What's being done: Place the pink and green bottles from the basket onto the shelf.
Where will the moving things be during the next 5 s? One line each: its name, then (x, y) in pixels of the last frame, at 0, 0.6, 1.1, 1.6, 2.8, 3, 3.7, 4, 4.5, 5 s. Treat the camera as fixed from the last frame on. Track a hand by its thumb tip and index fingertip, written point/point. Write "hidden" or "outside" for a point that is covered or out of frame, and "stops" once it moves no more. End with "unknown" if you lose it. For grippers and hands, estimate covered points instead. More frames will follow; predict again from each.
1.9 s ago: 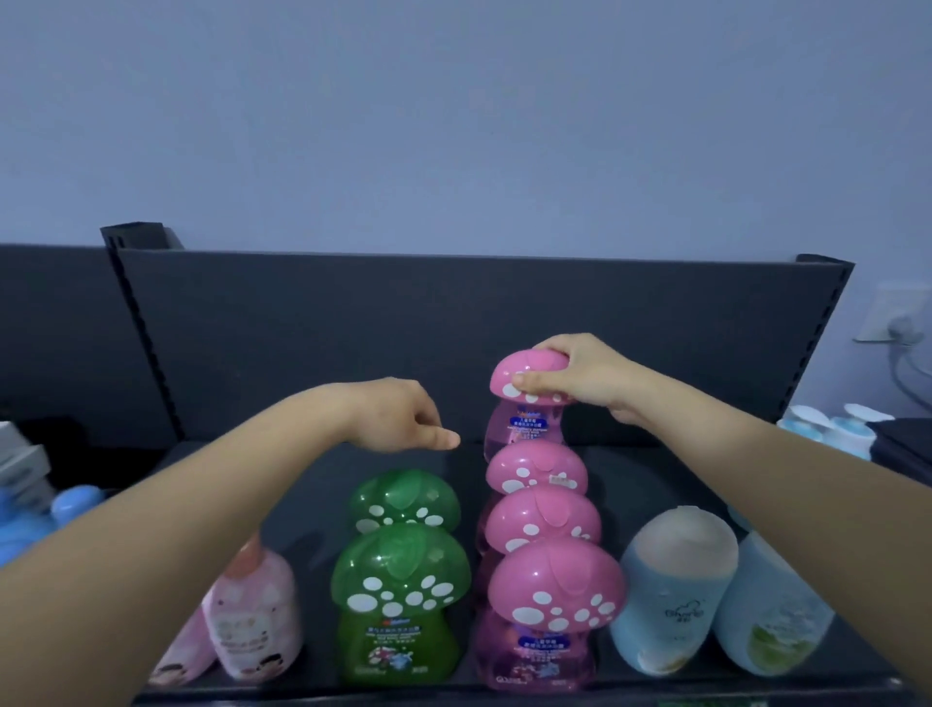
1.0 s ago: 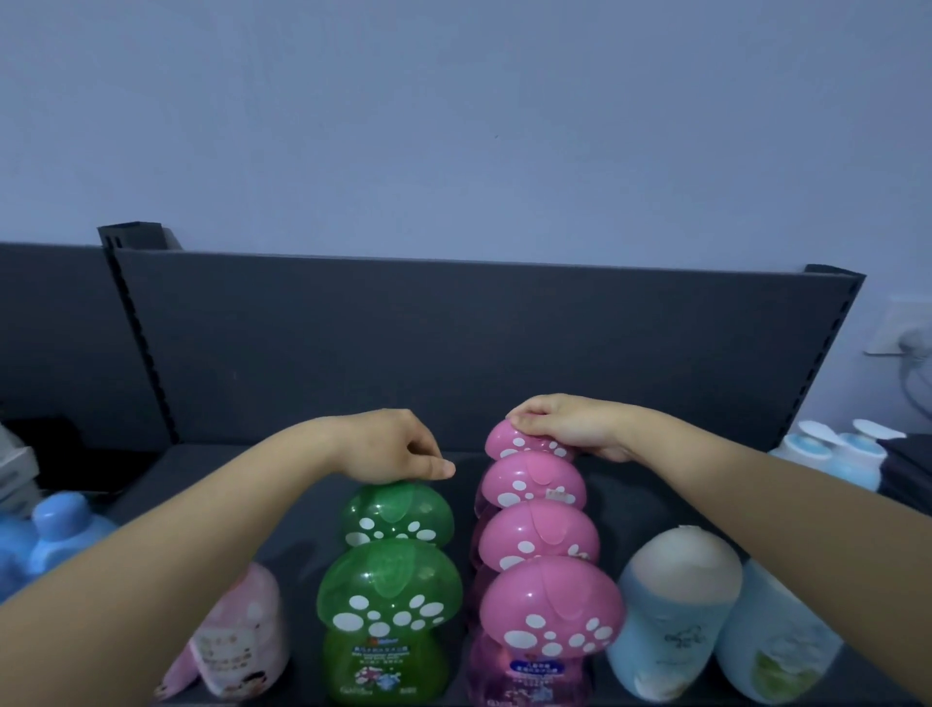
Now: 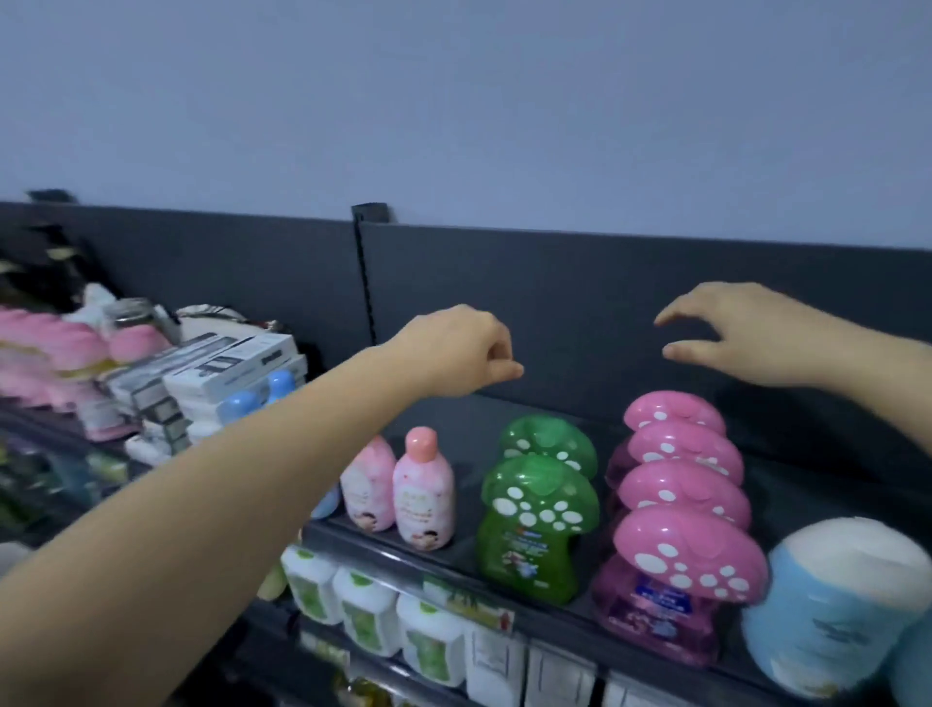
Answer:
left hand: (524, 364)/(506, 366) outside outside outside outside outside outside outside outside outside
right hand: (660, 352)/(649, 323) outside outside outside outside outside outside outside outside outside

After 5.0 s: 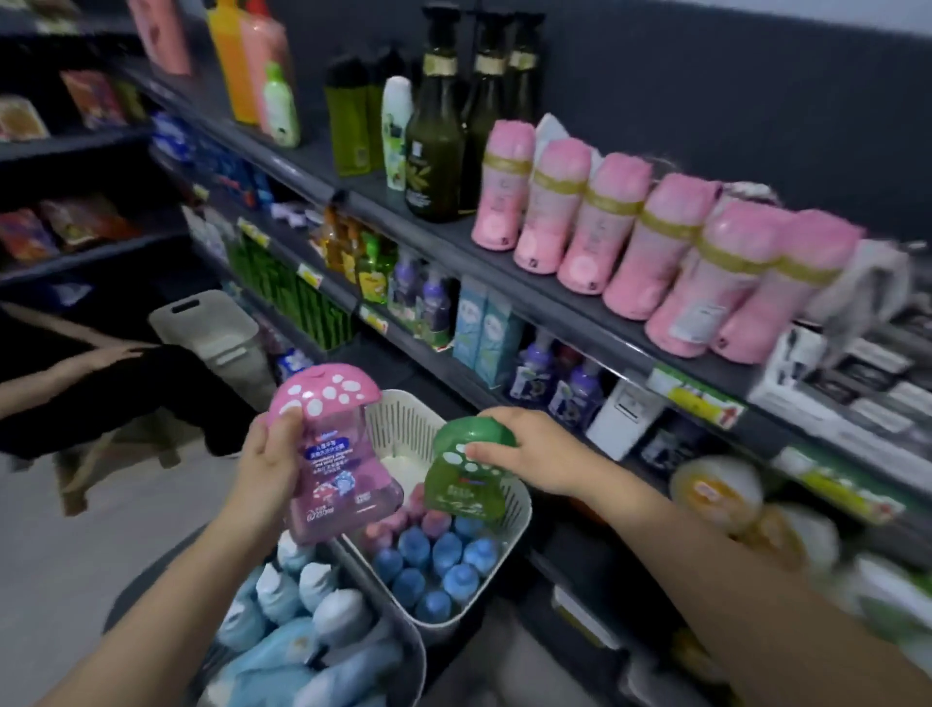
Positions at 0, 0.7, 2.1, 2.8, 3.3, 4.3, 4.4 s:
pink mushroom-cap bottle: (332, 453) outside outside outside outside outside outside
green mushroom-cap bottle: (469, 469) outside outside outside outside stops
left hand: (296, 399)/(310, 416) outside outside outside outside outside outside
right hand: (462, 449)/(469, 431) outside outside outside outside outside outside

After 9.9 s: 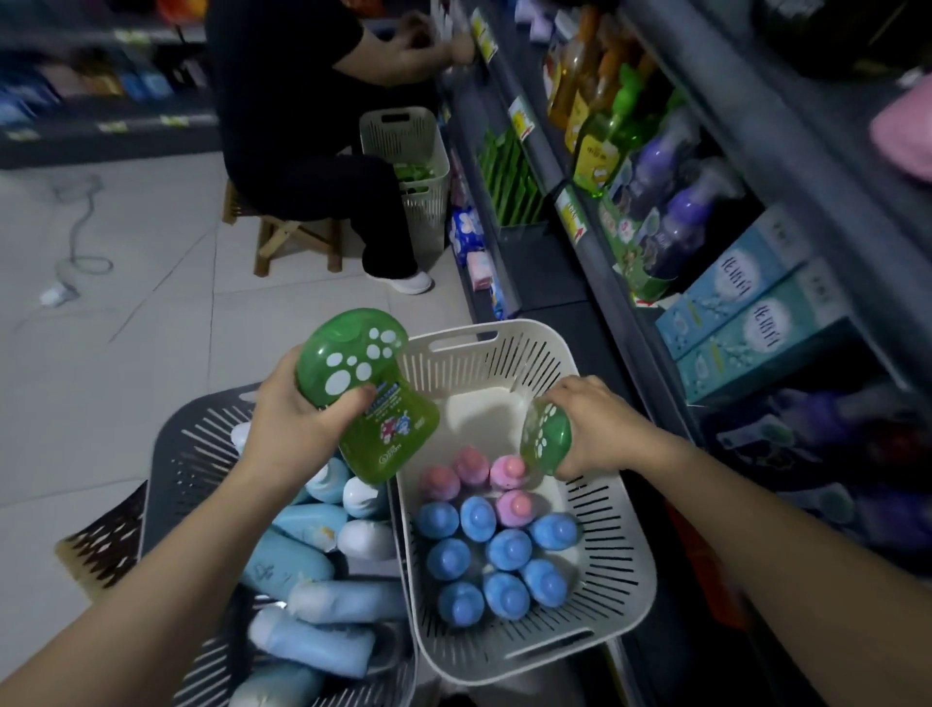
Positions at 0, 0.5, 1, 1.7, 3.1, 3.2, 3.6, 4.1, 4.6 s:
green mushroom-cap bottle: (370, 395) (350, 482) hidden hidden hidden hidden hidden hidden hidden
green mushroom-cap bottle: (546, 437) (594, 487) hidden hidden hidden hidden hidden hidden hidden
left hand: (371, 385)/(347, 348) (370, 428)/(373, 394) outside unknown
right hand: (548, 475)/(537, 407) (600, 507)/(637, 451) unknown

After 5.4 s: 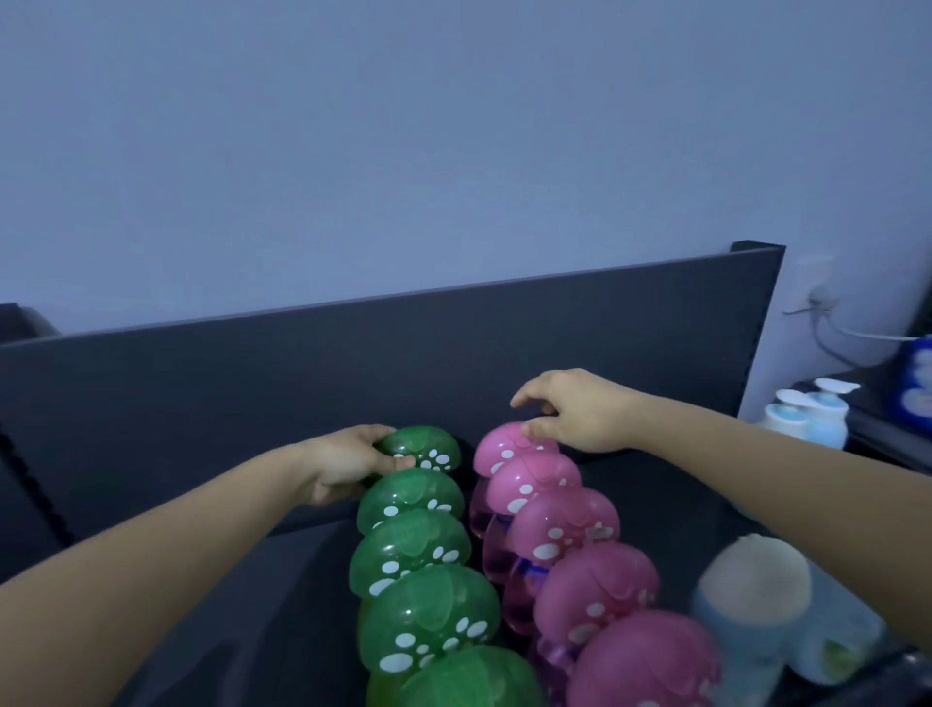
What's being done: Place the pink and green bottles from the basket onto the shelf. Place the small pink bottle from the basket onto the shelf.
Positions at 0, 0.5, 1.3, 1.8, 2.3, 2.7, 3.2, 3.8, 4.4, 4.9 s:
left hand: (415, 467)/(421, 451) (404, 456)/(421, 446) (468, 680)/(510, 584) outside/(521, 637) outside unknown
right hand: (519, 425)/(507, 398) (497, 437)/(483, 420) (555, 575)/(527, 531) (567, 610)/(542, 555) outside unknown

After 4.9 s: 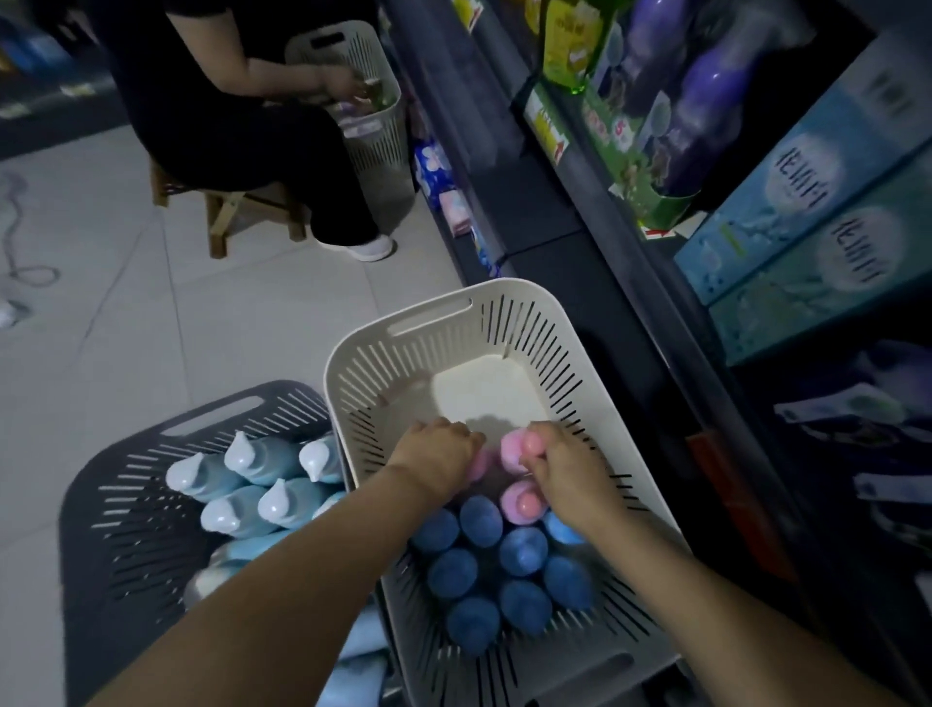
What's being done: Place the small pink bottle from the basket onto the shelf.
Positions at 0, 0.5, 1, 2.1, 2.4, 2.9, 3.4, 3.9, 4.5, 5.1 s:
small pink bottle: (479, 462) (472, 417) (533, 648) hidden hidden hidden hidden hidden hidden hidden
small pink bottle: (520, 449) (552, 436) outside hidden hidden hidden hidden hidden hidden hidden
left hand: (468, 463)/(474, 438) (469, 389)/(443, 381) (475, 531)/(462, 433) unknown
right hand: (530, 448)/(527, 438) (574, 427)/(589, 411) outside unknown

